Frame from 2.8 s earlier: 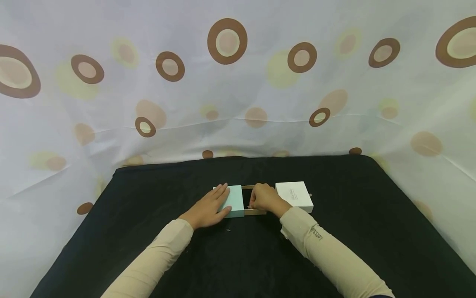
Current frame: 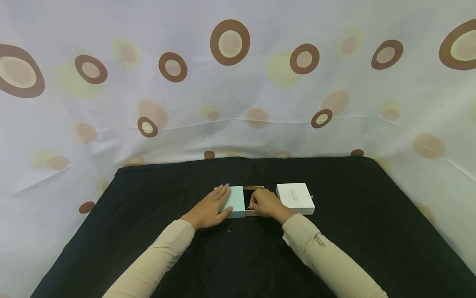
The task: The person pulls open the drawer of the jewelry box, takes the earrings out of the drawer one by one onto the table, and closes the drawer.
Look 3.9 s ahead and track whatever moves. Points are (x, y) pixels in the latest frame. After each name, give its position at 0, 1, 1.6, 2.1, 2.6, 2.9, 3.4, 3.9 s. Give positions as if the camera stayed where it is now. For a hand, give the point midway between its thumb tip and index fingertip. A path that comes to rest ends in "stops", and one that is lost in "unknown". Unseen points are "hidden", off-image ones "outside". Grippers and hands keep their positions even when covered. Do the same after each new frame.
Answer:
small silver earring: (249, 208) (249, 207) (249, 207) (249, 206) (249, 206) (250, 204) (247, 211) (238, 226)
right hand: (257, 205) (256, 205) (257, 204) (257, 204) (256, 203) (258, 203) (255, 209) (246, 222)

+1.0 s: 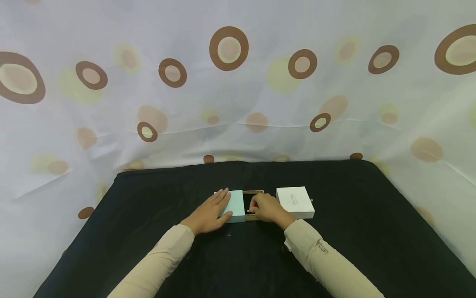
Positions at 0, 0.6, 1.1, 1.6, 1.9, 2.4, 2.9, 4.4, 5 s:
small silver earring: (249, 211) (249, 210) (249, 210) (249, 209) (250, 208) (247, 214) (238, 230) (235, 236) (234, 236)
right hand: (256, 208) (257, 208) (256, 208) (256, 207) (257, 206) (254, 213) (246, 226) (242, 232) (242, 232)

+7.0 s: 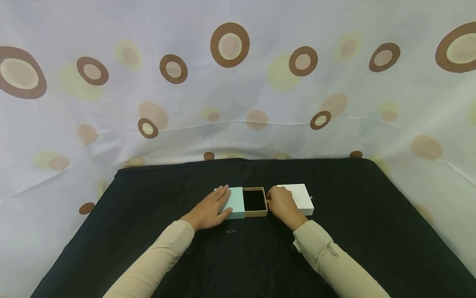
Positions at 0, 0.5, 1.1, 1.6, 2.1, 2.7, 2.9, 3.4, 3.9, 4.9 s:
brown drawer of the mint jewelry box: (254, 202) (254, 202) (254, 202) (254, 202) (254, 201) (251, 202) (249, 203) (246, 203) (244, 203) hidden
right hand: (272, 199) (272, 199) (274, 200) (275, 197) (276, 198) (270, 199) (268, 199) (258, 202) (251, 201) (249, 201)

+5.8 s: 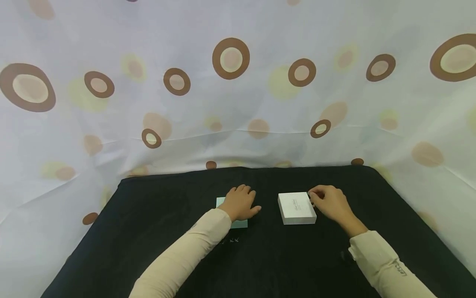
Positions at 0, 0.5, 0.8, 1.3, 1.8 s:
left hand: (263, 197) (299, 203) (303, 207) unknown
right hand: (311, 191) (325, 202) (320, 202) (315, 203) (315, 202)

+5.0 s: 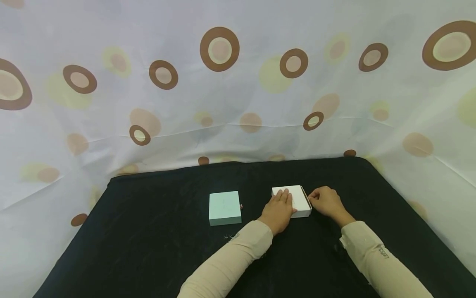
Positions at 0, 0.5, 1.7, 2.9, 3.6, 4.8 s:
right hand: (312, 198) (314, 197) (314, 197) (319, 198) (322, 198) (329, 198)

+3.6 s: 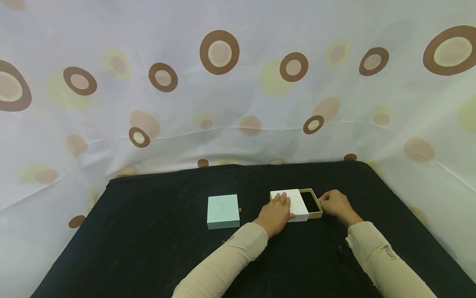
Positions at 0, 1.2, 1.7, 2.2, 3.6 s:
right hand: (322, 202) (329, 203) (331, 203) (332, 203) (312, 189)

